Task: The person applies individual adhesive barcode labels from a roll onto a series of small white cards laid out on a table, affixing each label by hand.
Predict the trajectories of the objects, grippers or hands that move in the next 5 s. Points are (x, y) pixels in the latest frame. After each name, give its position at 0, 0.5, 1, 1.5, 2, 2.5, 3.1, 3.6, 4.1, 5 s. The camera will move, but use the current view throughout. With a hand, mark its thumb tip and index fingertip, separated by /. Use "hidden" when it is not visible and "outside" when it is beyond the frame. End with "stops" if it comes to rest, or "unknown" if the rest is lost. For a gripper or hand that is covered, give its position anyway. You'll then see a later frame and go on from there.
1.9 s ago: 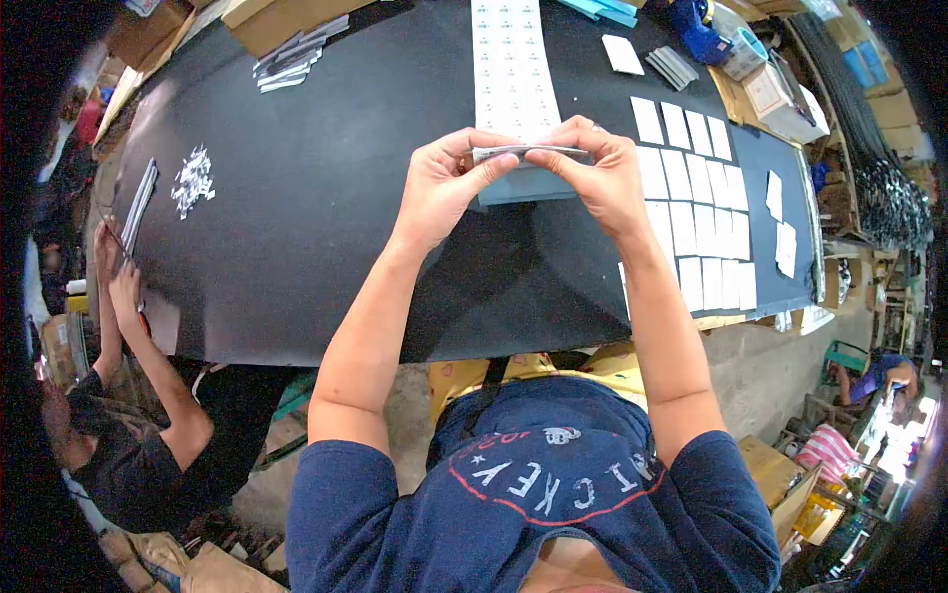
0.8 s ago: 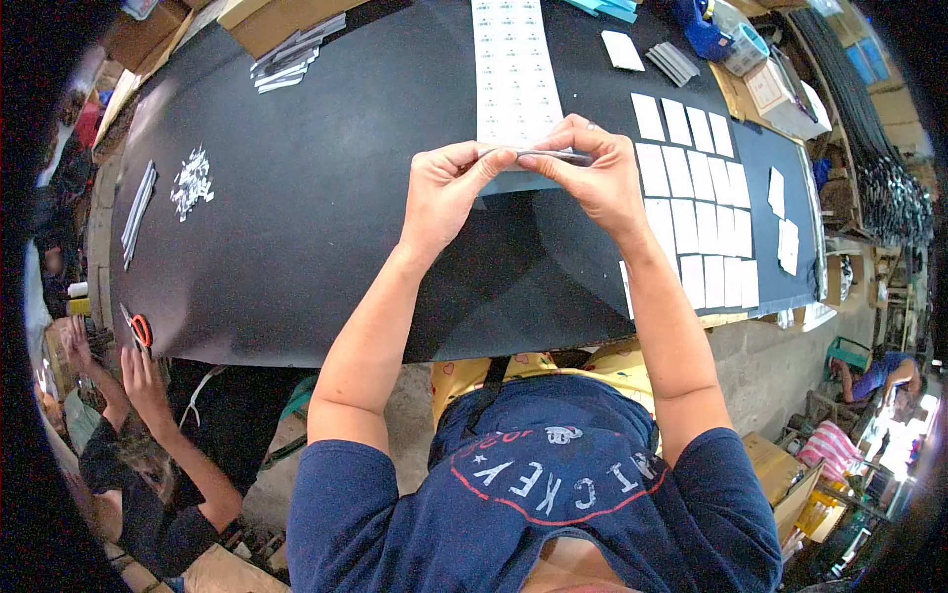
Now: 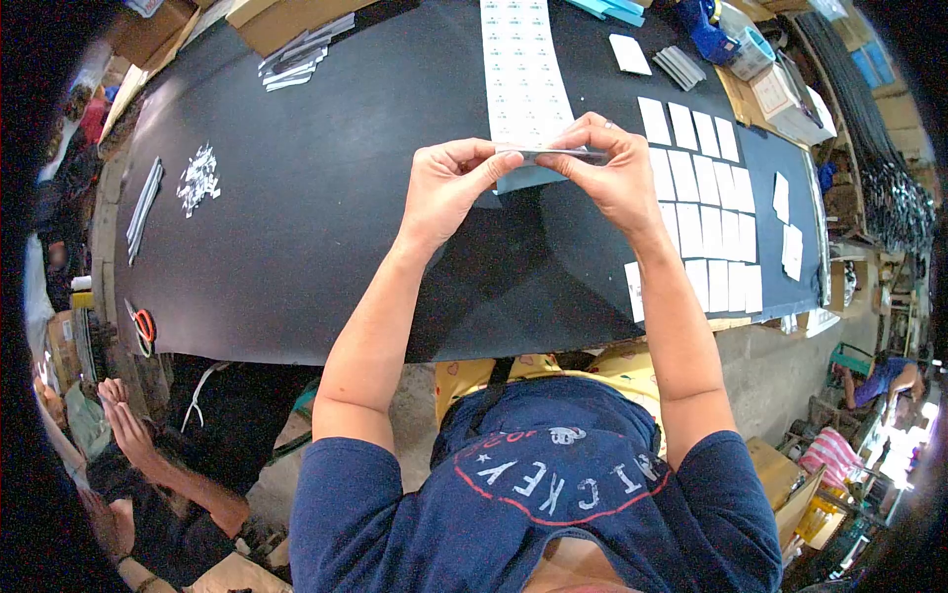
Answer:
long barcode label strip with blue backing: (527, 92) (525, 93) (526, 91) (522, 94) (516, 96) (508, 96) (506, 98) (509, 102) stops
left hand: (514, 159)/(516, 152) (510, 159)/(513, 147) (511, 156)/(513, 146) (518, 166)/(526, 149) (519, 168)/(527, 151) (531, 179)/(538, 159) (535, 180)/(541, 152) (536, 179)/(542, 149) (544, 186)/(546, 149) (547, 204)/(541, 142)
right hand: (544, 164)/(548, 153) (540, 164)/(545, 153) (541, 164)/(547, 152) (555, 162)/(559, 151) (549, 171)/(549, 156) (570, 174)/(565, 166) (576, 174)/(569, 161) (583, 182)/(570, 164) (587, 191)/(572, 172) (594, 195)/(579, 180)

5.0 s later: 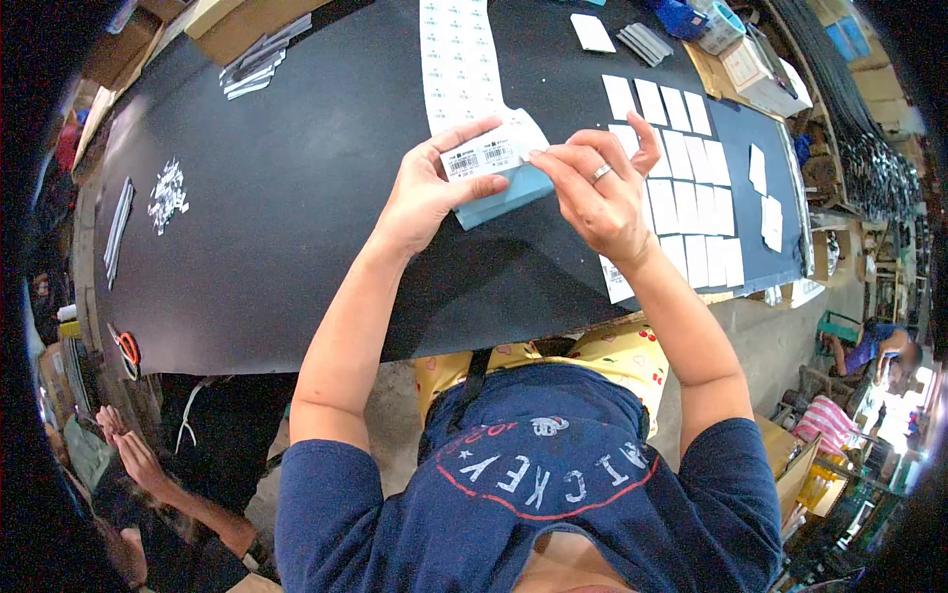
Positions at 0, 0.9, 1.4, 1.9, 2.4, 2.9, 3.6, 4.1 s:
long barcode label strip with blue backing: (464, 92) (490, 93) (495, 87) (496, 88) (489, 89) (481, 90) stops
small barcode label: (524, 147) (600, 194) (644, 210) (641, 211) (642, 209) hidden hidden hidden
left hand: (508, 189)/(500, 126) (502, 189)/(493, 116) (489, 174)/(475, 109) (488, 174)/(474, 108) unknown
right hand: (557, 176)/(539, 161) (607, 183)/(603, 176) (648, 209)/(645, 203) (642, 209)/(640, 203) (643, 209)/(643, 204) (622, 201)/(622, 168) (529, 173)/(531, 159) (535, 174)/(533, 165)

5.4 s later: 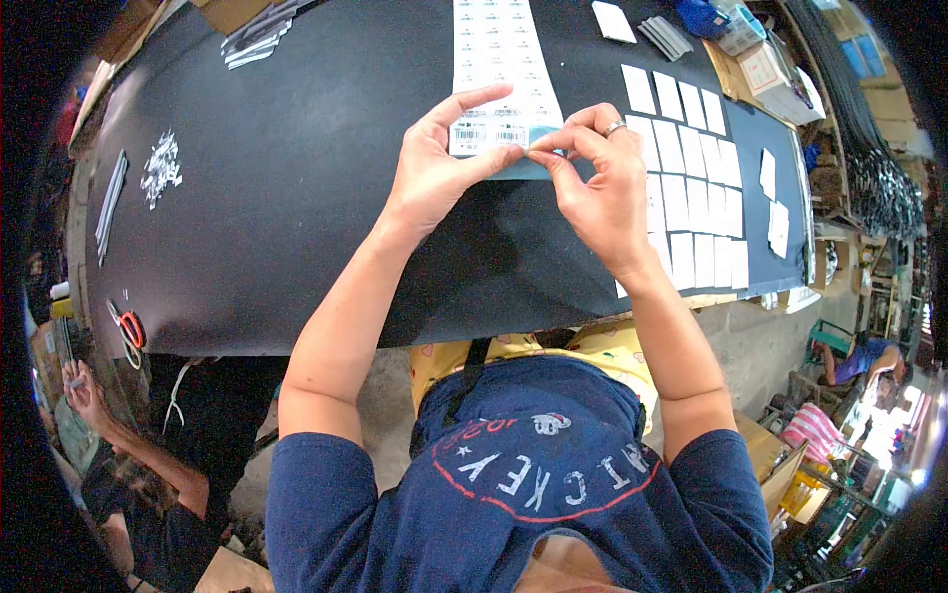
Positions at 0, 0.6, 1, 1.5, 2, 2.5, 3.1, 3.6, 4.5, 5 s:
left hand: (523, 156)/(509, 93) (511, 149)/(498, 93) (505, 140)/(496, 101) (513, 142)/(519, 129) (505, 137)/(505, 132) (505, 137)/(504, 131) (512, 145)/(511, 137) (512, 146)/(508, 140) (484, 125)/(485, 110) (478, 119)/(476, 106)
right hand: (545, 161)/(546, 153) (536, 155)/(537, 149) (535, 159)/(536, 150) (535, 128)/(537, 118) (529, 140)/(529, 128) (538, 130)/(532, 125) (544, 132)/(541, 127) (545, 142)/(546, 137) (651, 196)/(652, 188) (659, 211)/(660, 207)

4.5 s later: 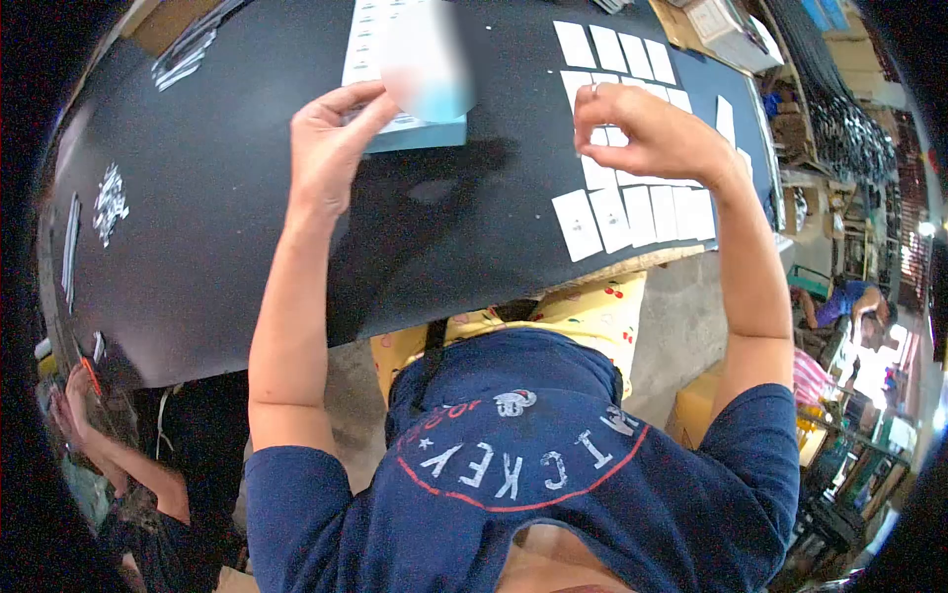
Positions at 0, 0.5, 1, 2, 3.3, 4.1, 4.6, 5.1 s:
right hand: (592, 149)/(592, 141) (606, 165)/(608, 162) (599, 162)/(601, 157) (599, 164)/(602, 161) (601, 166)/(603, 161) stops

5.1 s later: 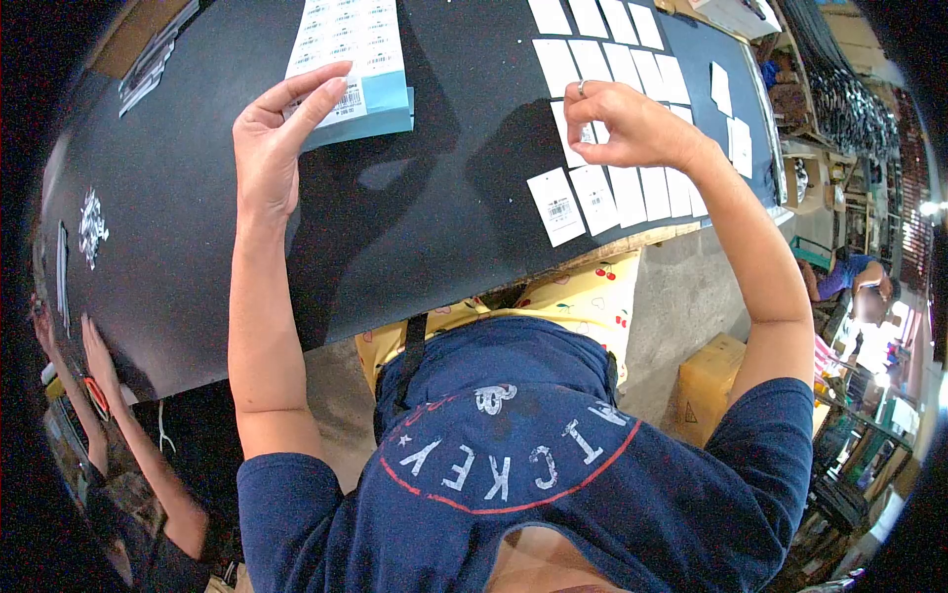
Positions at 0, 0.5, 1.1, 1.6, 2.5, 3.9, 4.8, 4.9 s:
long barcode label strip with blue backing: (348, 46) (347, 45) (345, 42) (347, 42) (345, 39) (351, 40) outside outside
right hand: (583, 145)/(589, 141) (582, 148)/(588, 144) (582, 152)/(588, 145) (583, 144)/(579, 130) (594, 151)/(588, 114) (575, 208)/(598, 141) (558, 201)/(584, 138) (559, 198)/(582, 137)

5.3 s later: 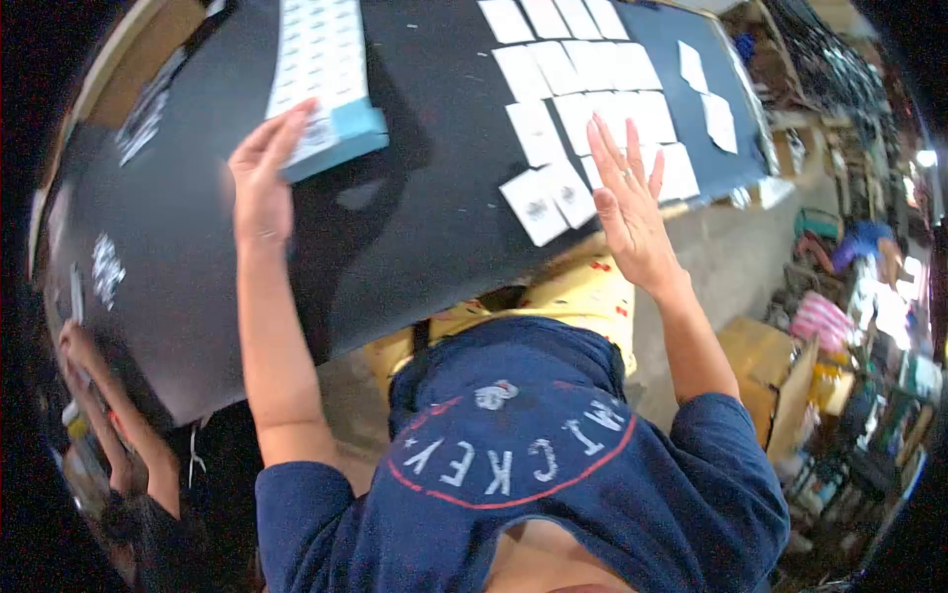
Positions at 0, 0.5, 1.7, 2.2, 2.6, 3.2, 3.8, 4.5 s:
long barcode label strip with blue backing: (320, 71) (327, 74) (326, 83) (325, 79) (325, 73) (322, 69) (323, 68) (328, 53)
small white card with barcode: (533, 208) (533, 208) (533, 208) (533, 208) (533, 208) (533, 208) (524, 220) (529, 124)
small white card with barcode: (570, 194) (570, 194) (570, 194) (570, 194) (566, 189) (569, 146) hidden hidden
left hand: (297, 121)/(305, 107) (300, 122)/(309, 111) (301, 124)/(312, 110) (300, 122)/(312, 110) (301, 121)/(314, 111) (297, 121)/(309, 110) (300, 120)/(311, 110) (321, 126)/(332, 109)
right hand: (593, 190)/(594, 129) (565, 255)/(568, 185) (504, 283)/(523, 200) (598, 199)/(606, 160) (564, 198)/(587, 174) (577, 164)/(600, 129) (525, 235)/(547, 212) (517, 140)/(553, 121)

